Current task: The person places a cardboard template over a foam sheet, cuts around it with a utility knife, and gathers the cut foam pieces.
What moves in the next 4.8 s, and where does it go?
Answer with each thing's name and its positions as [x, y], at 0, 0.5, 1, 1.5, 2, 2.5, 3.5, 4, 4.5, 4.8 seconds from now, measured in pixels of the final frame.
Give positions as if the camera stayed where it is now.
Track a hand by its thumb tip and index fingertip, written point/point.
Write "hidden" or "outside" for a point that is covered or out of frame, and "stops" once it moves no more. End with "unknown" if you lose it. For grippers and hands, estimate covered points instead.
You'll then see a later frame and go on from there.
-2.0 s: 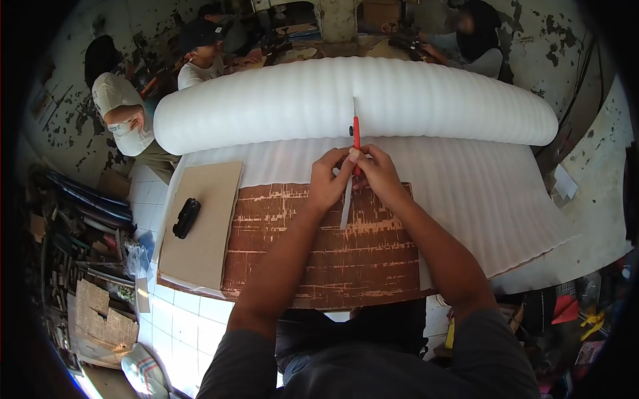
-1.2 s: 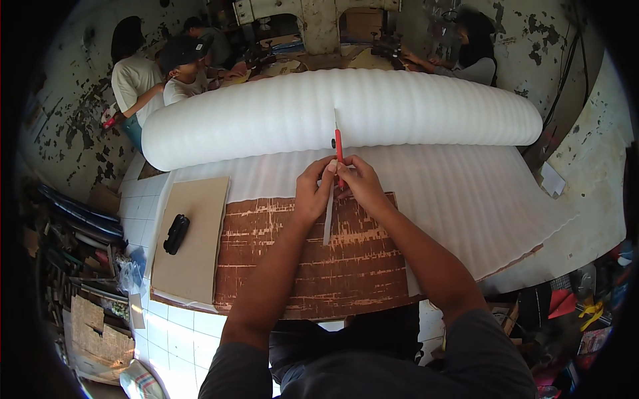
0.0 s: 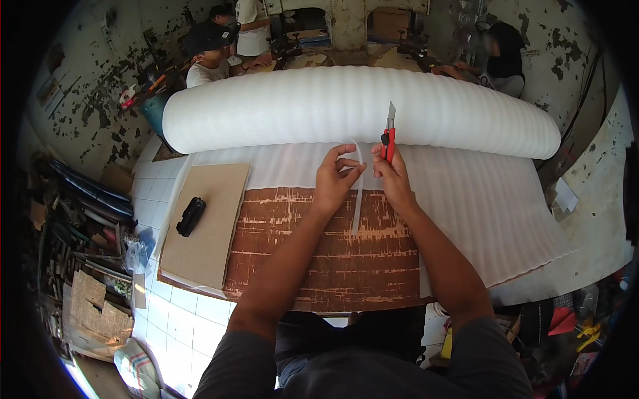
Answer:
red utility knife: [389, 140] [386, 150] [389, 148] [399, 145] [426, 139] [430, 138] [395, 147] [381, 158] [391, 149] [396, 149]
thin white foam strip: [359, 188] [358, 190] [360, 185] [364, 186] [383, 169] [380, 152] [368, 157] [357, 160] [366, 156] [360, 151]
left hand: [361, 167]/[353, 149] [364, 171]/[352, 141] [364, 169]/[338, 131] [369, 174]/[348, 133] [376, 186]/[369, 145] [362, 167]/[358, 152] [355, 165]/[351, 163] [355, 163]/[352, 161] [359, 164]/[354, 165] [343, 157]/[338, 165]
right hand: [375, 154]/[374, 150] [363, 159]/[365, 163] [364, 158]/[367, 162] [372, 153]/[374, 158] [399, 139]/[398, 144] [404, 136]/[403, 143] [378, 149]/[374, 148] [362, 164]/[363, 158] [377, 152]/[379, 150] [378, 152]/[380, 150]

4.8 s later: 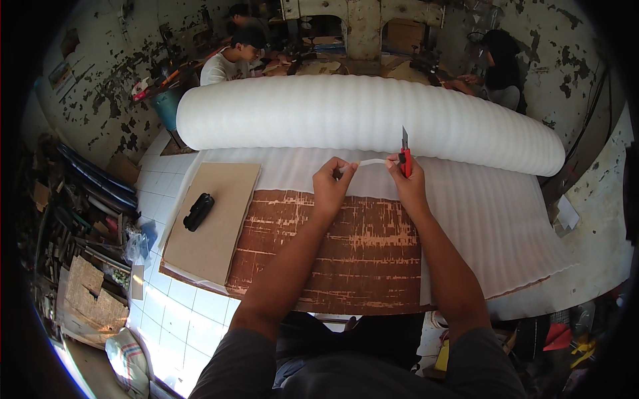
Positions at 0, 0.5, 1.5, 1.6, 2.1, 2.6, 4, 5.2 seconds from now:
red utility knife: [406, 161] [390, 158] [398, 158] [396, 158] [400, 159] [400, 157] [395, 158] [393, 158]
thin white foam strip: [371, 161] [357, 172] [366, 188] [365, 188] [371, 175] [373, 173] [363, 190] [362, 198]
left hand: [355, 165]/[349, 172] [332, 156]/[329, 166] [368, 178]/[369, 175] [368, 178]/[370, 171] [369, 181]/[368, 168] [369, 175]/[368, 179] [371, 181]/[367, 180] [364, 178]/[367, 172]
right hand: [388, 162]/[390, 161] [380, 164]/[386, 167] [375, 169]/[376, 172] [373, 169]/[375, 171] [377, 170]/[377, 172] [378, 168]/[377, 169] [375, 171]/[377, 174] [370, 174]/[375, 171]

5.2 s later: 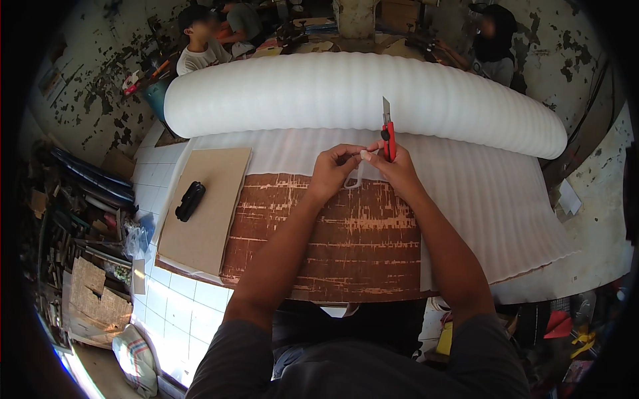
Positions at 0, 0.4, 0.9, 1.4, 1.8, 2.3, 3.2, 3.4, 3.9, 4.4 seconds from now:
thin white foam strip: [357, 180] [359, 179] [357, 180] [357, 179] [361, 175] [357, 176] [363, 173] [365, 170] [368, 165] [371, 164]
left hand: [359, 158]/[363, 152] [357, 158]/[364, 149] [360, 155]/[363, 153] [357, 153]/[358, 144] [359, 156]/[358, 142] [362, 157]/[357, 150] [357, 153]/[354, 145] [357, 152]/[353, 144] [356, 151]/[352, 146] [362, 163]/[359, 156]
right hand: [366, 154]/[371, 151] [365, 155]/[369, 151] [362, 159]/[371, 157] [362, 160]/[369, 157] [366, 156]/[368, 155] [368, 154]/[367, 157] [364, 158]/[366, 162] [361, 162]/[366, 166] [371, 155]/[372, 161] [377, 147]/[376, 154]

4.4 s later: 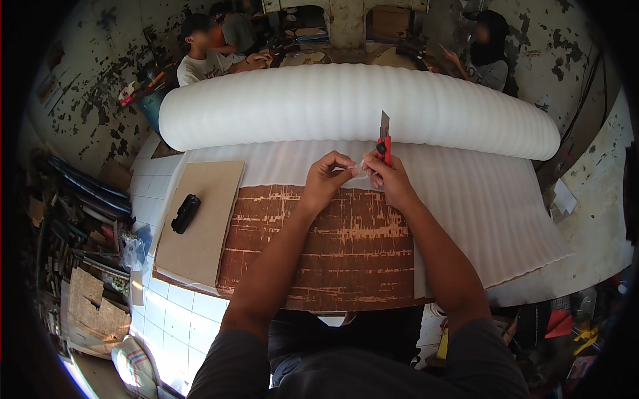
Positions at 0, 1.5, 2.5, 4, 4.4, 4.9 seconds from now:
thin white foam strip: [362, 174] [348, 142] [350, 142] [348, 145] [356, 146] [355, 164]
left hand: [354, 173]/[351, 166] [350, 165]/[348, 163] stops
right hand: [368, 157]/[368, 164] [359, 163]/[359, 162] stops

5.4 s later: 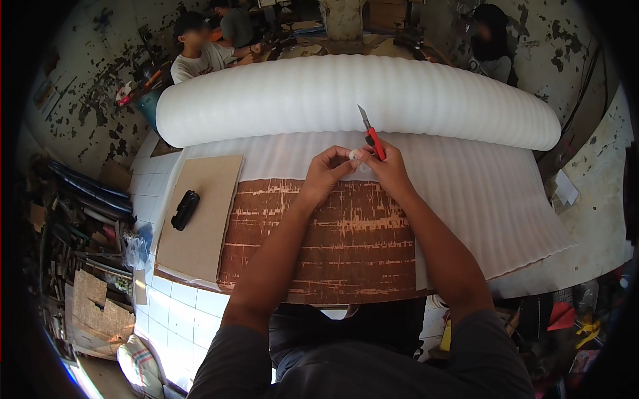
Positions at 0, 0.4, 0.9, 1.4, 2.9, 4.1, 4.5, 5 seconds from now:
red utility knife: [374, 140] [401, 126] [374, 127] [354, 125] [335, 194] [344, 194] stops
thin white foam strip: [358, 160] [375, 149] [365, 150] [341, 177] [326, 178] [323, 184] stops
black stapler: [186, 209] [186, 209] [186, 209] [187, 203] [353, 252] outside outside hidden
left hand: [354, 161]/[354, 156] [363, 159]/[359, 152] [349, 159]/[349, 145] [211, 195]/[193, 182] [346, 254]/[338, 220] [396, 284]/[408, 269] [400, 288]/[410, 273] [403, 296]/[413, 280]
right hand: [356, 148]/[360, 145] [379, 135]/[377, 143] [361, 147]/[363, 143] [346, 143]/[349, 155] [355, 216]/[367, 204] outside outside outside

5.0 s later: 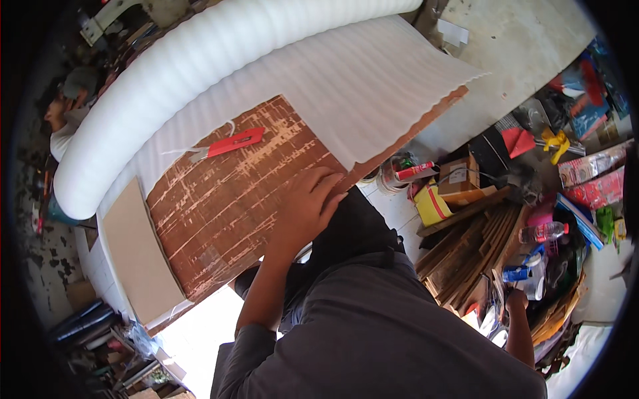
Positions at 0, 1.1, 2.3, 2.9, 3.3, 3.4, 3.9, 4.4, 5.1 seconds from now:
red utility knife: [231, 144] [231, 144] [305, 87] [360, 74] [360, 73] [359, 72] [365, 70] [381, 63] [398, 68]
brown cardboard template: [138, 253] [138, 253] [138, 253] [138, 253] [136, 255] [134, 260] [116, 229] [310, 130] [340, 98]
left hand: [338, 195]/[337, 175] [320, 203]/[319, 185] [127, 278]/[114, 291] [129, 279]/[121, 296] [125, 276]/[119, 294] [117, 283]/[115, 298] [91, 280]/[101, 280] [242, 155]/[244, 158] [309, 117]/[301, 115]
right hand: [510, 300]/[512, 296] [341, 154]/[334, 148] [323, 111]/[322, 99] [359, 93]/[360, 87] [362, 93]/[363, 87] [361, 92]/[362, 87] [365, 87]/[364, 85] [383, 80]/[375, 77] [396, 81]/[393, 81]

